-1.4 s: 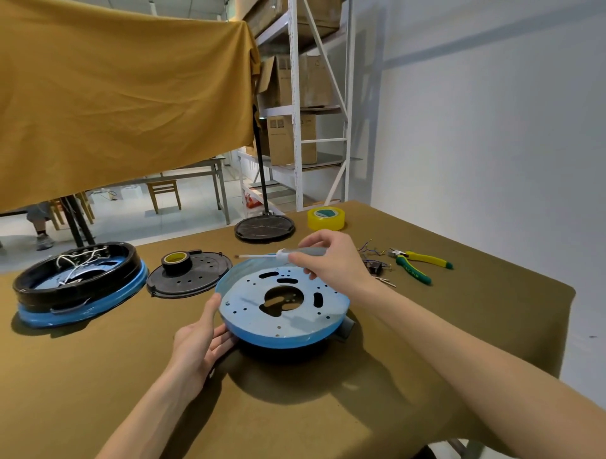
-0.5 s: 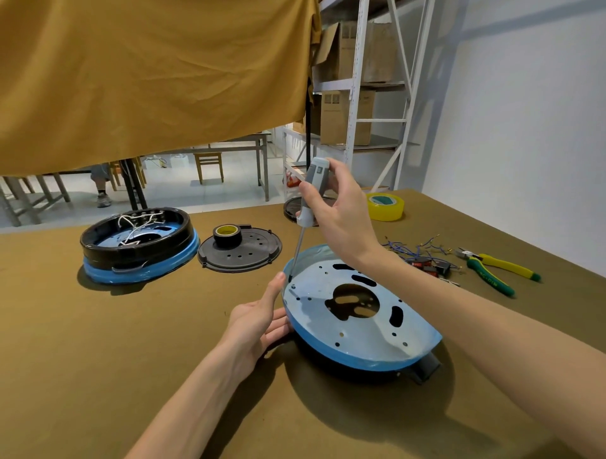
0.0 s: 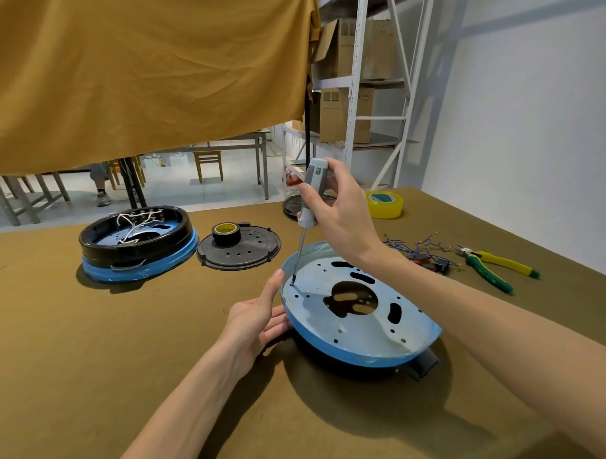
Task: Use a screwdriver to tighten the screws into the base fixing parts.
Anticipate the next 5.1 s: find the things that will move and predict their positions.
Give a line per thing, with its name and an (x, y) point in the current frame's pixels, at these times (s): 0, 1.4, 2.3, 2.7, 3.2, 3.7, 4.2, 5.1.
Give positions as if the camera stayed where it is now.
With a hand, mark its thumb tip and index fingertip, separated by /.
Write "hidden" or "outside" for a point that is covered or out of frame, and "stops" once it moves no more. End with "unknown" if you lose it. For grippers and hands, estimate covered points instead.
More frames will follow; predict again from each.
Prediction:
round blue and black appliance base: (359, 308) (372, 315) stops
gray and white screwdriver: (308, 215) (310, 226) (321, 221) (322, 222) (322, 223) (324, 223) stops
left hand: (284, 269)/(273, 294) (304, 283)/(292, 305) (300, 277)/(301, 289) stops
right hand: (303, 183)/(311, 166) (296, 196)/(298, 186) (306, 187)/(317, 182) (299, 181)/(317, 179) (314, 197)/(317, 184) (315, 196)/(318, 175) (305, 191)/(321, 183) (319, 200)/(322, 178)

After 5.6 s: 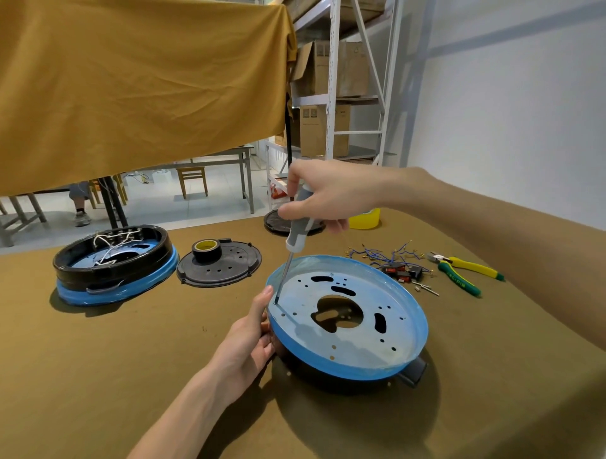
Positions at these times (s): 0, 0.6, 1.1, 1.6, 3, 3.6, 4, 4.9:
round blue and black appliance base: (346, 320) (346, 319) (347, 319) (348, 316) (345, 321) (336, 319) (322, 302) (327, 309)
gray and white screwdriver: (296, 240) (292, 241) (285, 240) (285, 242) (281, 248) (426, 238) (434, 284) (406, 280)
long silver screw: hidden hidden hidden hidden (279, 304) (411, 181) (396, 244) (355, 215)
left hand: (275, 290)/(277, 303) (273, 288)/(278, 302) (272, 286)/(278, 301) (276, 289)/(277, 305) (276, 296)/(262, 317) (280, 319)/(267, 313) (272, 299)/(264, 301) (328, 312)/(328, 287)
right hand: (282, 210)/(293, 197) (277, 211)/(283, 190) (272, 207)/(282, 195) (282, 216)/(282, 200) (271, 228)/(287, 217) (399, 255)/(406, 253) (431, 293)/(436, 294) (367, 284)/(374, 295)

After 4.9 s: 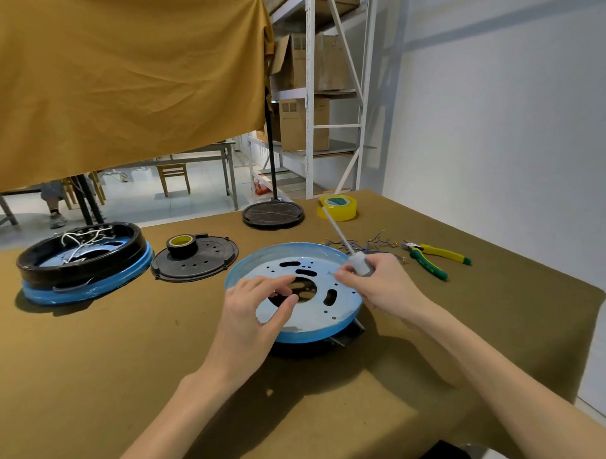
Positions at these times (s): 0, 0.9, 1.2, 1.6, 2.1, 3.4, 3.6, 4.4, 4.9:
round blue and black appliance base: (294, 295) (294, 295) (294, 295) (290, 293) (291, 263) (291, 271) (288, 283) (292, 295) (292, 295)
gray and white screwdriver: (358, 261) (382, 279) (371, 283) (389, 284) stops
long silver screw: (322, 204) (290, 301) (288, 294) (251, 279) (231, 273) (320, 277) (302, 279) (310, 275) (347, 284)
left hand: (294, 298)/(294, 274) (283, 298)/(283, 299) (281, 294)/(280, 292) (245, 280)/(246, 276) (226, 281)/(226, 270) (317, 289)/(318, 277) (298, 285)/(300, 273) (304, 277)/(310, 273) (375, 282)/(375, 282)
right hand: (335, 271)/(342, 281) (375, 281)/(384, 282) (372, 269)/(374, 258) (286, 324)/(287, 293) (297, 279)/(291, 269) (346, 252)/(325, 259) (341, 263)/(331, 267) (383, 270)/(376, 271) (377, 255)/(380, 261)

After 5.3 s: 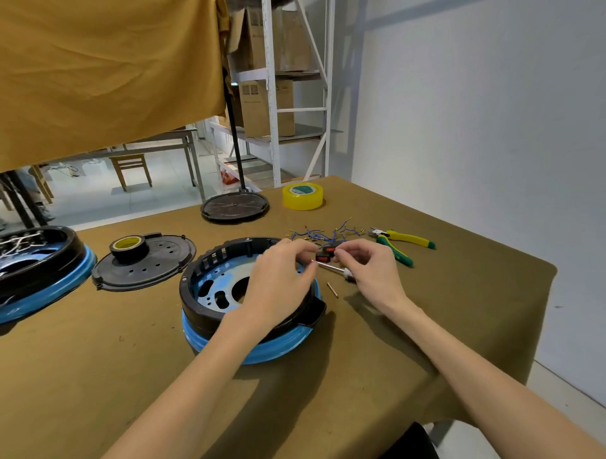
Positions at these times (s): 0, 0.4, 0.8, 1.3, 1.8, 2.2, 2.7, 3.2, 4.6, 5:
round blue and black appliance base: (251, 298) (251, 298) (251, 298) (251, 298) (252, 299) (250, 304) (245, 293) (240, 276) (242, 286) (248, 290)
left hand: (314, 260)/(320, 246) (306, 262)/(312, 255) (299, 252)/(306, 252) (306, 255)/(311, 257) (292, 285)/(294, 288) (301, 314)/(302, 290) (312, 287)/(312, 256) (281, 263)/(283, 235) (168, 284)/(189, 302) (179, 283)/(191, 304)
right hand: (337, 252)/(335, 252) (315, 263)/(311, 257) (332, 266)/(328, 265) (324, 272)/(319, 274) (305, 254)/(309, 257) (306, 270)/(306, 267) (307, 273)/(312, 278) (298, 255)/(291, 271) (333, 281)/(345, 277) (343, 268)/(337, 269)

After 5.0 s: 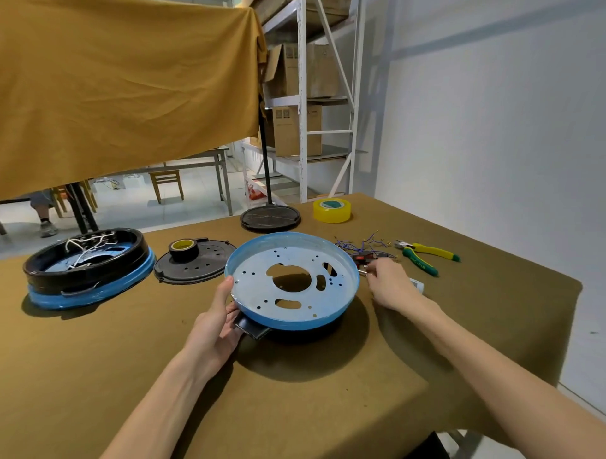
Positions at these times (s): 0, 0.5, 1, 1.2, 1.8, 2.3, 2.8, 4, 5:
round blue and black appliance base: (292, 286) (302, 285) (313, 283) (316, 282) (322, 281) (324, 281) (329, 282) (334, 281) (340, 281)
long silver screw: hidden (267, 262) (248, 268) (250, 263) (252, 260) (255, 261) hidden (269, 266) (287, 254)
left hand: (238, 275)/(243, 295) (243, 276)/(248, 288) (244, 278)/(258, 286) (249, 275)/(264, 277) (249, 275)/(266, 265) (260, 277)/(270, 270) (265, 290)/(266, 276) (276, 280)/(284, 279) (280, 288)/(276, 274)
right hand: (373, 273)/(367, 274) (271, 249)/(269, 245) (253, 261)/(251, 256) (258, 255)/(258, 251) (263, 259)/(262, 254) (266, 265)/(263, 258) (267, 270)/(266, 263) (277, 269)/(278, 265) (298, 259)/(298, 253)

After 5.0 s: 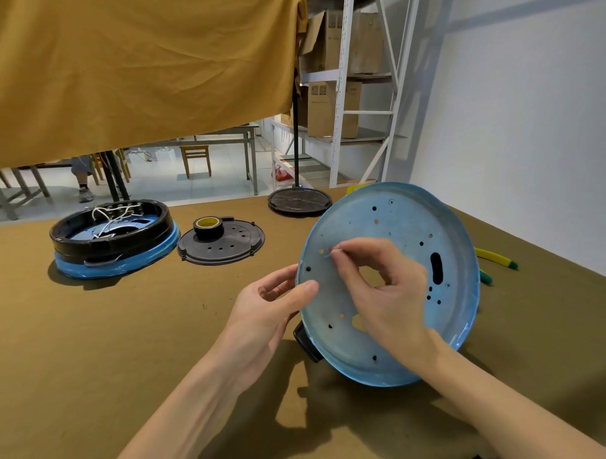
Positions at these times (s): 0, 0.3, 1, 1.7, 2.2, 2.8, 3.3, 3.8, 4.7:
round blue and black appliance base: (386, 284) (385, 283) (379, 283) (377, 299) (318, 258) (325, 256) (361, 303) (355, 349) (355, 352)
long silver screw: (332, 250) (332, 257) (307, 267) (314, 250) hidden hidden (308, 229) (301, 279) (299, 283)
left hand: (315, 286)/(309, 268) (313, 284)/(309, 268) (309, 280)/(307, 269) (303, 266)/(311, 267) (310, 259)/(278, 218) (324, 270)/(288, 217) (294, 238)/(307, 265) (293, 277)/(295, 302) (288, 274)/(298, 304)
right hand: (340, 254)/(341, 247) (332, 259)/(338, 255) (313, 268)/(320, 273) (323, 245)/(311, 251) (322, 232)/(319, 237) (335, 244)/(330, 247) (306, 221)/(307, 227) (300, 263)/(306, 279) (302, 274)/(301, 276)

